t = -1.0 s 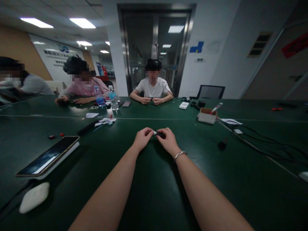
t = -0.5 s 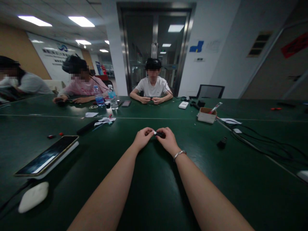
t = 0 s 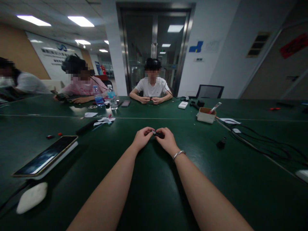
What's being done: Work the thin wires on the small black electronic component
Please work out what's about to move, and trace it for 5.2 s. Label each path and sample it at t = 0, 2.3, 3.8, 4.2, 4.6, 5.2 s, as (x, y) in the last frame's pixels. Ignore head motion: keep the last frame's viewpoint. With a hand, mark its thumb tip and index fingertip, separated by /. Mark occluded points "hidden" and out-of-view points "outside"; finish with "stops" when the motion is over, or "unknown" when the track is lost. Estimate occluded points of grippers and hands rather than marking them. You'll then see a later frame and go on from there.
small black electronic component: (159, 134) (88, 145) (84, 147) (82, 148) stops
small black electronic component: (220, 144) (220, 144) (157, 137) stops
left hand: (153, 133)/(155, 131) (97, 132)/(94, 136) (89, 141)/(81, 137) (156, 133)/(154, 129) (153, 136)/(153, 134) (152, 131)/(152, 132)
right hand: (157, 137)/(156, 133) (212, 137)/(215, 135) (153, 138)/(153, 137) (153, 138)/(153, 135) (158, 136)/(157, 132) (159, 134)/(158, 130)

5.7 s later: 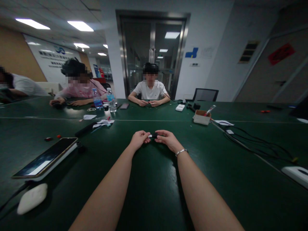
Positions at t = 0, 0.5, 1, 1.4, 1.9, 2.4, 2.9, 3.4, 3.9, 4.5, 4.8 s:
right hand: (157, 137)/(156, 132) (157, 137)/(156, 132) (156, 137)/(155, 132) (153, 136)/(153, 130) (156, 132)/(155, 132) stops

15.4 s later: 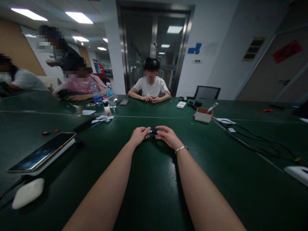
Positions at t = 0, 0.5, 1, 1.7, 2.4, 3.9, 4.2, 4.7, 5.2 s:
left hand: (151, 128)/(149, 134) (152, 129)/(149, 135) (153, 132)/(151, 130) stops

